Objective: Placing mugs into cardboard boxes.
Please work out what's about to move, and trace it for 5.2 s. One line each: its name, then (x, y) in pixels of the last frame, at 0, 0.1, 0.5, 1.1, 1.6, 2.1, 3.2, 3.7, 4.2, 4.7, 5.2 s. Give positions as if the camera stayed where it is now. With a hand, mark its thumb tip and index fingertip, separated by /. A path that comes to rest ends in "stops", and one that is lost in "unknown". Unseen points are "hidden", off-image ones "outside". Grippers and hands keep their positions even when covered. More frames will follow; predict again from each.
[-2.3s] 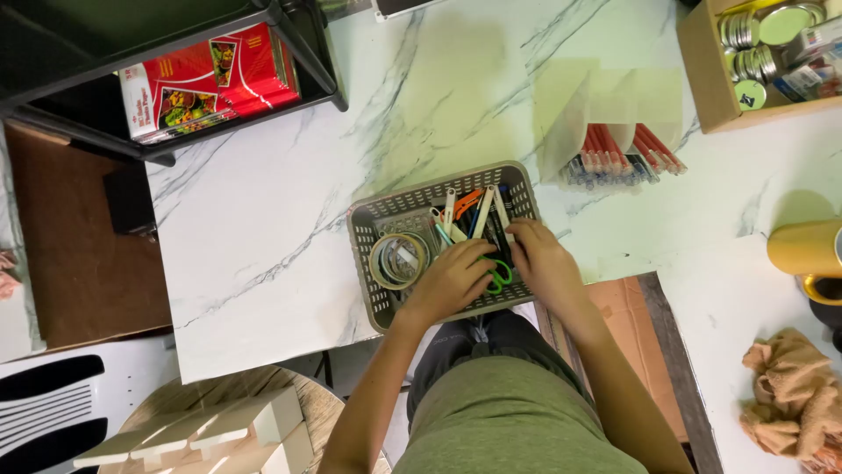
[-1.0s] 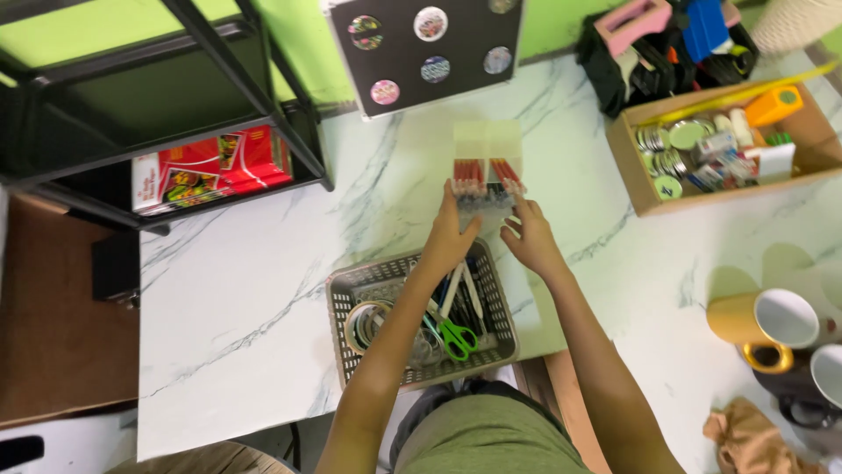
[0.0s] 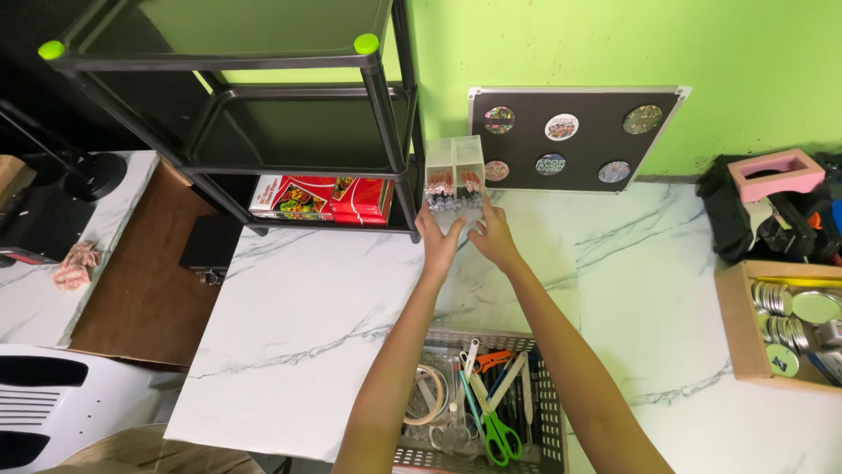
gray basket of stationery: (471, 402) (471, 402) (471, 402) (469, 394) (471, 399) (359, 391) (317, 373) stops
orange fluffy duster: hidden hidden hidden hidden hidden hidden outside outside outside outside (379, 316)
left hand: (465, 220)/(429, 198) (462, 212)/(425, 191) (459, 207)/(422, 185) (443, 365)/(448, 346) (381, 416)/(358, 387) (262, 423)/(252, 407) outside outside outside outside (398, 399)/(405, 383)
right hand: (470, 233)/(485, 189) (466, 225)/(480, 184) (458, 226)/(472, 187) (491, 359)/(483, 335) (539, 401)/(549, 366) (418, 381)/(412, 351) outside outside outside outside (424, 356)/(418, 335)

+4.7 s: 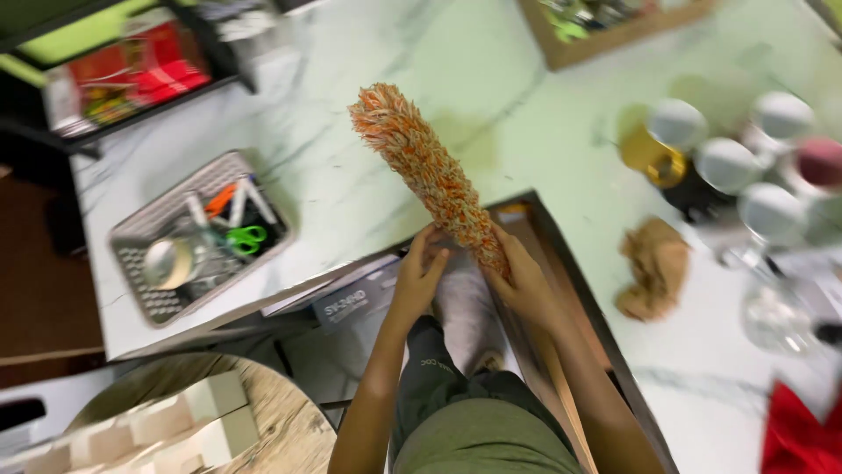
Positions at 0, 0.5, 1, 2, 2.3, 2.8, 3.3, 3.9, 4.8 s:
clear plastic pen holder: (247, 24) (247, 24) (247, 24) outside outside outside outside outside outside
orange fluffy duster: (428, 171) (179, 141) (302, 56) (250, 15) (249, 24) (237, 15) outside outside outside
left hand: (446, 251)/(436, 224) (260, 213)/(260, 197) (264, 106)/(264, 93) outside outside outside outside outside outside
right hand: (486, 268)/(494, 222) (283, 178)/(264, 161) (391, 143)/(384, 120) (348, 94)/(336, 71) (342, 104)/(330, 80) (315, 85)/(300, 57) (325, 41)/(317, 30) (406, 27)/(393, 10) (391, 21)/outside

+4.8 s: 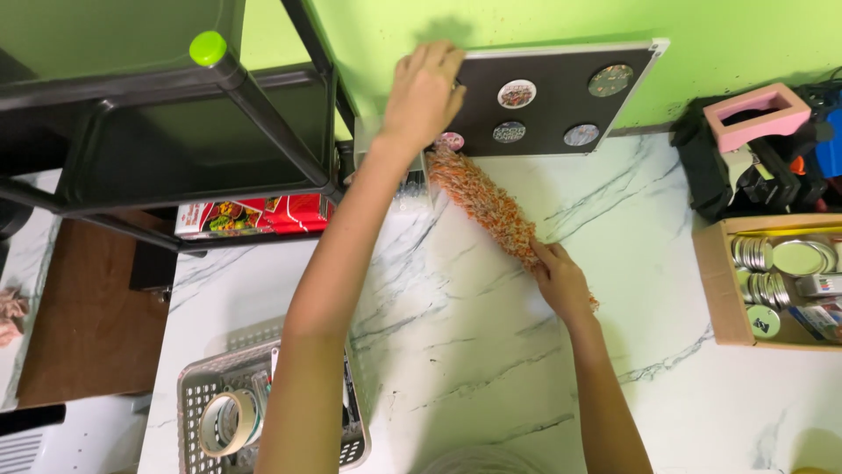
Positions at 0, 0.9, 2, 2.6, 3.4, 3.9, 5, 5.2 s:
orange fluffy duster: (493, 211) (515, 196) (541, 238) (494, 251) (624, 189) (651, 237) (669, 410) (664, 448)
black board with round badges: (524, 105) (569, 108) (594, 158) (547, 100) (545, 102) (549, 113) (531, 133) (531, 133)
left hand: (461, 93)/(458, 49) (541, 78)/(530, 63) (524, 114)/(523, 116) (500, 46)/(488, 40) (537, 64)/(528, 58) (541, 65)/(536, 55) (566, 341)/(577, 332) (572, 361)/(583, 353)
right hand: (538, 264)/(534, 239) (548, 244)/(548, 232) (566, 329)/(570, 324) (512, 291)/(513, 272) (617, 251)/(625, 231) (627, 312)/(638, 293) (617, 465)/(621, 450) outside

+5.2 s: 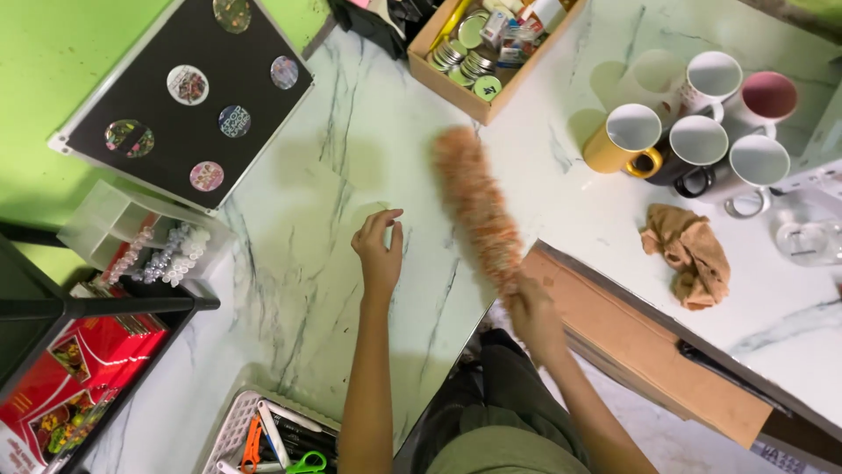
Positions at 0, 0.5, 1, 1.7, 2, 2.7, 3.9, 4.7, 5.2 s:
gray basket of stationery: (274, 445) (274, 445) (274, 445) (274, 445) (274, 445) (274, 445) outside outside outside
orange fluffy duster: (480, 217) (507, 220) (663, 384) outside outside outside hidden hidden hidden
left hand: (399, 227)/(400, 215) (424, 311)/(428, 303) (618, 408)/(622, 401) (705, 420)/(684, 390) (800, 465)/(798, 443) (582, 469)/(585, 446) outside outside outside
right hand: (515, 297)/(511, 278) (524, 289)/(525, 278) (691, 457)/(689, 429) outside outside outside/(594, 452) (224, 464)/(218, 448) outside outside

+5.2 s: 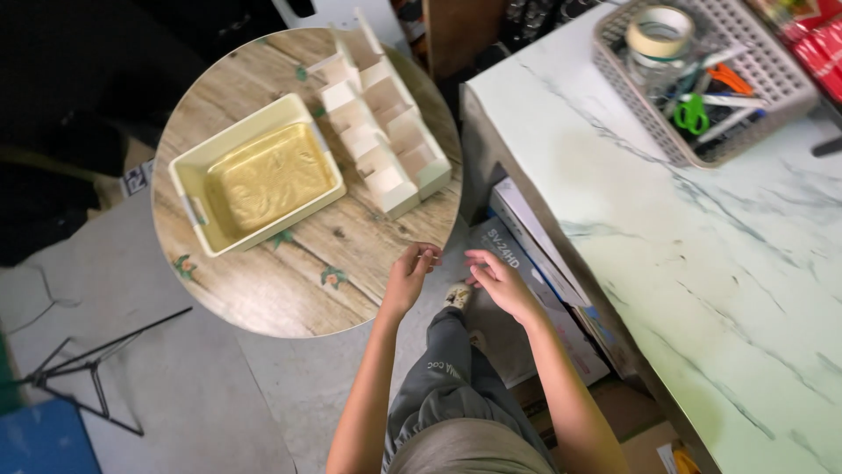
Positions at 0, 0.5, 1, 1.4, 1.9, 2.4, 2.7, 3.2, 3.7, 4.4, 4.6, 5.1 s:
small white cardboard box: (385, 184) (385, 184) (385, 184) (385, 184) (386, 191) (393, 210) (442, 250) (637, 350) (771, 380) outside outside outside
left hand: (429, 251)/(437, 252) (362, 255)/(370, 254) (324, 244)/(332, 243) (334, 246)/(342, 245) (398, 225)/(397, 212) (410, 240)/(416, 229) (442, 273)/(459, 259) (578, 361)/(610, 352) (680, 401)/(710, 392) (778, 409)/(815, 369) outside outside
right hand: (474, 270)/(467, 255) (403, 265)/(399, 249) (362, 254)/(360, 244) (363, 249)/(359, 236) (448, 260)/(449, 244) (448, 275)/(454, 258) (441, 302)/(485, 254) (579, 378)/(666, 378) (705, 406)/(791, 396) outside outside outside

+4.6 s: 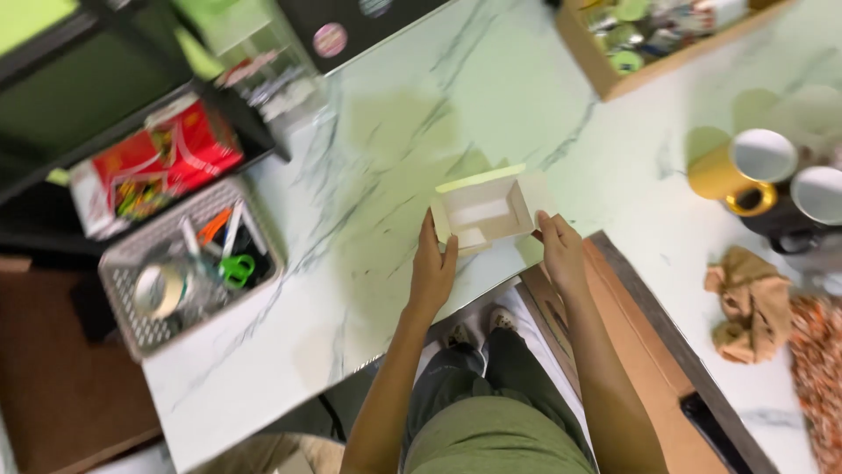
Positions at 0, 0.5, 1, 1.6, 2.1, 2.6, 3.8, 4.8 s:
small white cardboard box: (483, 211) (579, 176) (620, 132) (616, 149) (615, 133) (602, 137) (617, 145) (626, 154)
gold mug: (743, 166) (743, 166) (717, 150) (680, 177) (646, 164) (613, 152) (591, 181) (609, 168)
left hand: (452, 235)/(427, 204) (536, 196)/(525, 170) (586, 172)/(585, 144) (577, 173)/(585, 136) (573, 179)/(582, 120) (565, 180)/(565, 122) (566, 193)/(566, 129) (581, 177)/(588, 155)
right hand: (543, 213)/(537, 235) (617, 195)/(606, 194) (714, 153)/(756, 122) (671, 185)/(722, 140) (672, 182)/(716, 90) (632, 176)/(638, 102) (615, 208)/(579, 150) (657, 177)/(667, 164)

